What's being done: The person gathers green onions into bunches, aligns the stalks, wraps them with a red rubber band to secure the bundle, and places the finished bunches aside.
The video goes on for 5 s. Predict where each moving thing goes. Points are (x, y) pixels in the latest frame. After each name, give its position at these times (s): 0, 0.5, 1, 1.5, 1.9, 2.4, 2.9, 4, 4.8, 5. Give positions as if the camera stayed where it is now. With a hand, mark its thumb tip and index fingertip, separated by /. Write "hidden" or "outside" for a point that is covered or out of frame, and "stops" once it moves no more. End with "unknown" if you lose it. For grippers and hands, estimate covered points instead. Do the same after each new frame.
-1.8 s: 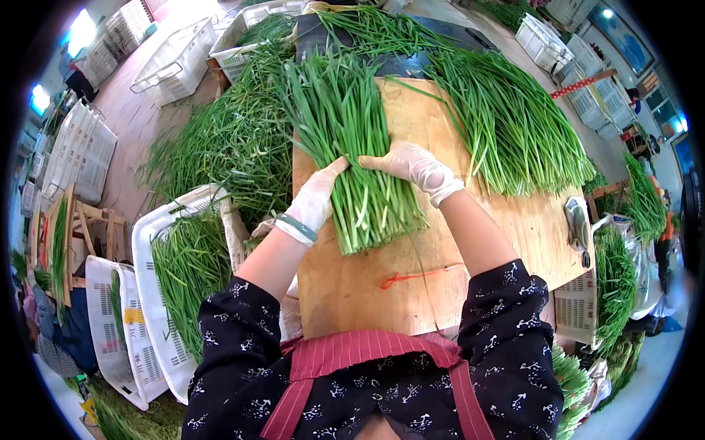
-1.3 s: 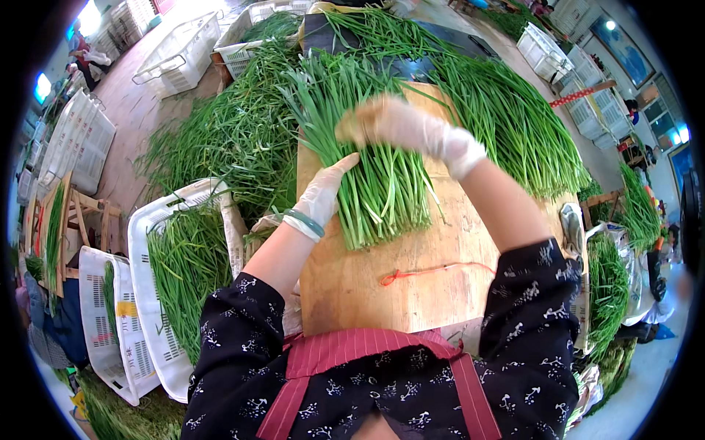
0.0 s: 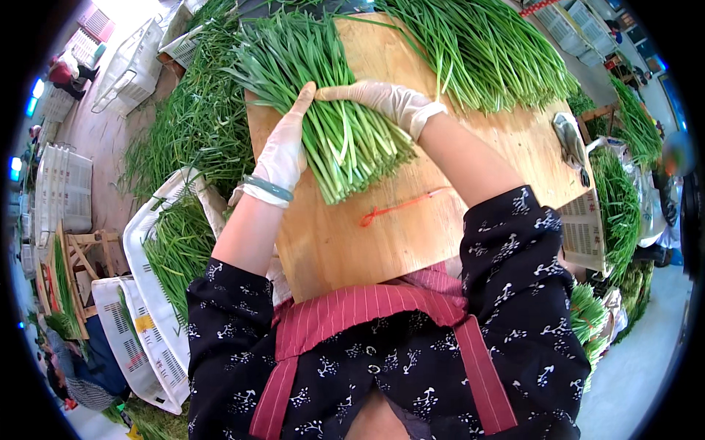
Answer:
bunch of green onions: (317, 108) (427, 141) (372, 140) (388, 149) (388, 148) (382, 140) (377, 137) (371, 117) (381, 137) (381, 137)
red tie band: (401, 205) (401, 205) (401, 205) (401, 205) (401, 205) (401, 205) (401, 205) (325, 203) (325, 172) (323, 171)
left hand: (315, 85)/(322, 85) (441, 178)/(435, 164) (375, 147)/(377, 147) (385, 145)/(383, 144) (396, 147)/(386, 145) (384, 146)/(376, 146) (371, 146)/(364, 141) (397, 202)/(381, 165) (339, 175)/(330, 167) (334, 176)/(328, 170)
right hand: (322, 94)/(321, 104) (453, 194)/(450, 143) (388, 167)/(382, 140) (421, 167)/(432, 121) (481, 178)/(478, 165) (427, 238)/(423, 236) (437, 237)/(437, 236) (328, 201)/(324, 197) (334, 172)/(334, 174) (335, 168)/(330, 165)

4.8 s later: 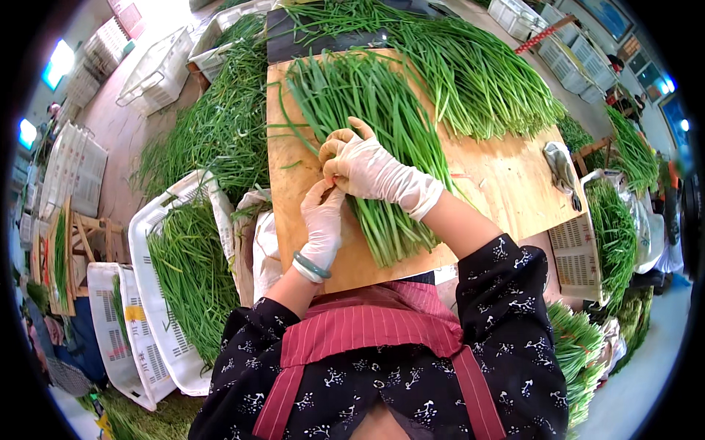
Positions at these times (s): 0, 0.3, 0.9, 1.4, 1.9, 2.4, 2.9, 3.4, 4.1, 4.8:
bunch of green onions: (372, 143) (372, 143) (372, 143) (372, 143) (377, 156) (345, 150) (351, 138) (350, 144) (340, 151) (340, 148)
red tie band: (329, 181) (329, 182) (318, 183) (321, 178) (321, 173) (288, 159) (301, 162) (296, 165) (298, 166) (309, 169)
left hand: (342, 185)/(335, 178) (337, 187)/(333, 181) (329, 184)/(329, 181) (330, 179)/(330, 178) (326, 175)/(324, 174) (290, 164)/(293, 164) (302, 168)/(300, 167) (300, 168)/(298, 167) (300, 167)/(302, 172) (310, 172)/(308, 170)
right hand: (338, 179)/(338, 180) (339, 176)/(334, 172) (459, 179)/(461, 175) (441, 165)/(438, 164) (432, 156)/(427, 154) (318, 191)/(311, 185) (330, 195)/(319, 188) (318, 201)/(315, 195) (316, 169)/(318, 166) (324, 170)/(324, 170)

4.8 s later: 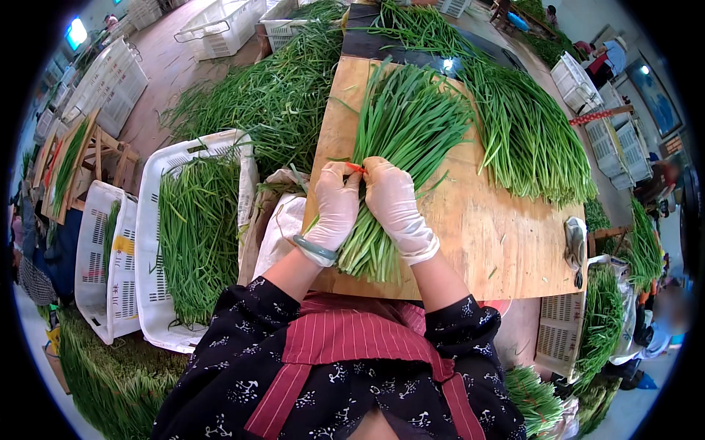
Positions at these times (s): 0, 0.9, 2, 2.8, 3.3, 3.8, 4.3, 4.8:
bunch of green onions: (394, 159) (390, 158) (358, 191) (338, 193) (332, 188) (313, 192) (302, 185) (488, 62)
red tie band: (356, 168) hidden (394, 175) (401, 190) (390, 197) (396, 206) (389, 216) (426, 201)
left hand: (355, 171)/(353, 168) (387, 179)/(388, 174) (408, 245)/(413, 216) (402, 197)/(396, 173) (383, 218)/(394, 157) (386, 218)/(387, 172) (346, 201)/(359, 191) (469, 176)/(357, 33)
right hand: (370, 174)/(370, 175) (384, 182)/(396, 174) (393, 181)/(397, 181) (413, 170)/(413, 174) (399, 243)/(402, 209) (399, 173)/(413, 162) (354, 210)/(347, 153) (513, 142)/(507, 103)

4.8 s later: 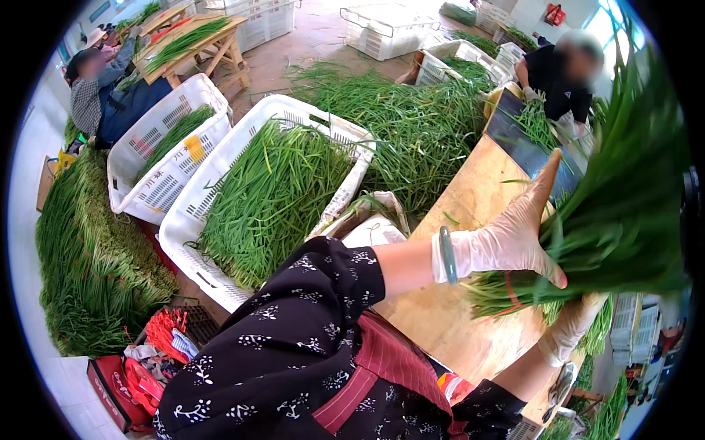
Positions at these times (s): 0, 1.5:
bunch of green onions: (600, 225) (429, 242)
red tie band: (511, 293) (471, 290)
left hand: (561, 292)/(549, 157) (453, 298)/(497, 251)
right hand: (582, 283)/(590, 254) (519, 286)/(543, 266)

